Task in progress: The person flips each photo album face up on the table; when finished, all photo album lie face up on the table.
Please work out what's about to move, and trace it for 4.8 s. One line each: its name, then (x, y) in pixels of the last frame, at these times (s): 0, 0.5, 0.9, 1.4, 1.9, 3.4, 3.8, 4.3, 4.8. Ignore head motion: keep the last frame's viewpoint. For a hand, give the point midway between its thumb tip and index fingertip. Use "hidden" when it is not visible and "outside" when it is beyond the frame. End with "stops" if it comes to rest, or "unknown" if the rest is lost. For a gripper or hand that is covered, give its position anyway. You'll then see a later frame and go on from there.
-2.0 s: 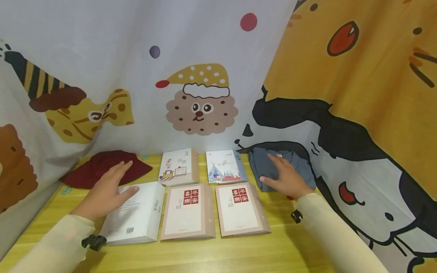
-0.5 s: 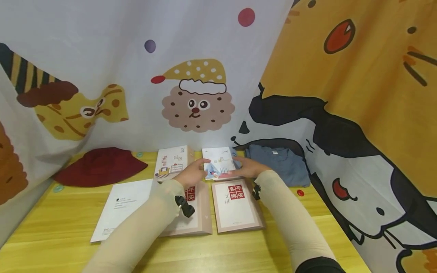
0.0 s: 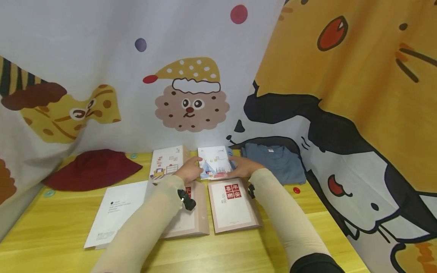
small white photo album with blue tent illustration: (216, 162) (217, 162) (218, 161) (214, 160) (215, 161) (218, 144) (224, 152) (224, 160) (221, 162)
left hand: (203, 164) (205, 164) (205, 163) (205, 162) (205, 163) (209, 147) (215, 155) (209, 157) (206, 162)
right hand: (228, 167) (229, 165) (230, 162) (229, 165) (228, 165) (219, 149) (228, 147) (238, 160) (234, 163)

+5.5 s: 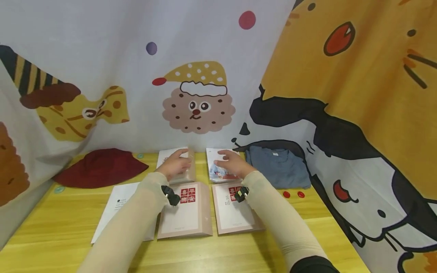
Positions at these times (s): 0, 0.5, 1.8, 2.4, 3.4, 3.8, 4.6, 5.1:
small white photo album with yellow and red illustration: (175, 165) (174, 165) (175, 164) (173, 163) (177, 156) (182, 161) (178, 164) (177, 165)
left hand: (190, 155) (164, 157) (160, 166) (160, 161) (165, 146) (176, 151) (164, 160) (155, 160)
right hand: (217, 157) (193, 162) (186, 167) (185, 167) (178, 158) (186, 152) (189, 163) (188, 160)

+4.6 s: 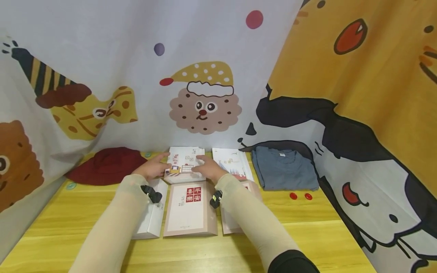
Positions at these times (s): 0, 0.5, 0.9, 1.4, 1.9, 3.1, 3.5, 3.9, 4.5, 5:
large white photo album with black lettering: (138, 211) (138, 211) (138, 211) (138, 211) (135, 209) (137, 202) (141, 202) (147, 205) (142, 207) (137, 207)
left hand: (171, 159) (161, 159) (142, 170) (122, 190) (113, 206) (123, 193) (126, 187) (134, 193) (123, 198) (120, 199)
right hand: (195, 163) (194, 160) (177, 175) (156, 201) (148, 208) (154, 208) (149, 206) (151, 197) (157, 205) (152, 207)

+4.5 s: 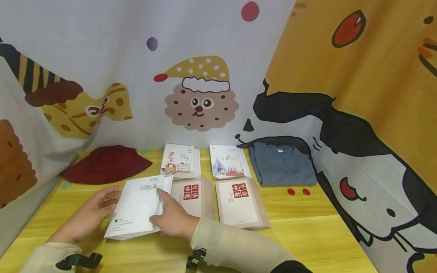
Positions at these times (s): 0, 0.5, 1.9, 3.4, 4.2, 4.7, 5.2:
pink photo album with red characters: (187, 206) (187, 206) (187, 206) (187, 205) (187, 202) (189, 198) (195, 198)
left hand: (119, 197) (116, 199) (163, 202) unknown
right hand: (153, 203) (149, 205) (199, 197) (201, 202) (201, 201) (200, 201) (206, 184)

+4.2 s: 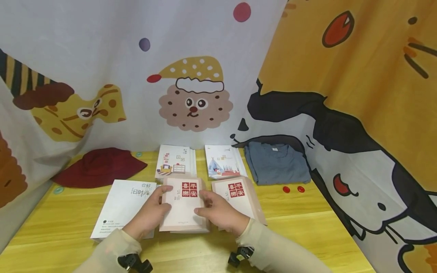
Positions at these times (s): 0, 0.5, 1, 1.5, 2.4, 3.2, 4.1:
pink photo album with red characters: (184, 203) (186, 199) (191, 199) (196, 204) (187, 207) stops
left hand: (171, 197) (173, 188) (179, 187) (184, 195) (172, 196) (176, 192) (220, 202)
right hand: (197, 201) (196, 202) (202, 184) (206, 197) (202, 197) (218, 193) (251, 195)

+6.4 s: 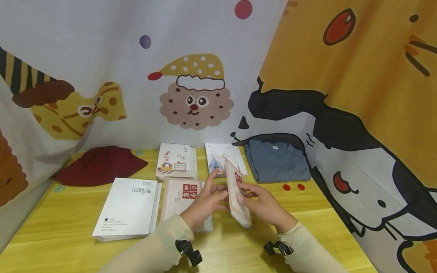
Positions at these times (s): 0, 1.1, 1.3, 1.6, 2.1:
left hand: (223, 179) (225, 190) (225, 192) stops
right hand: (239, 191) (258, 198) (255, 200) (251, 200) (249, 199)

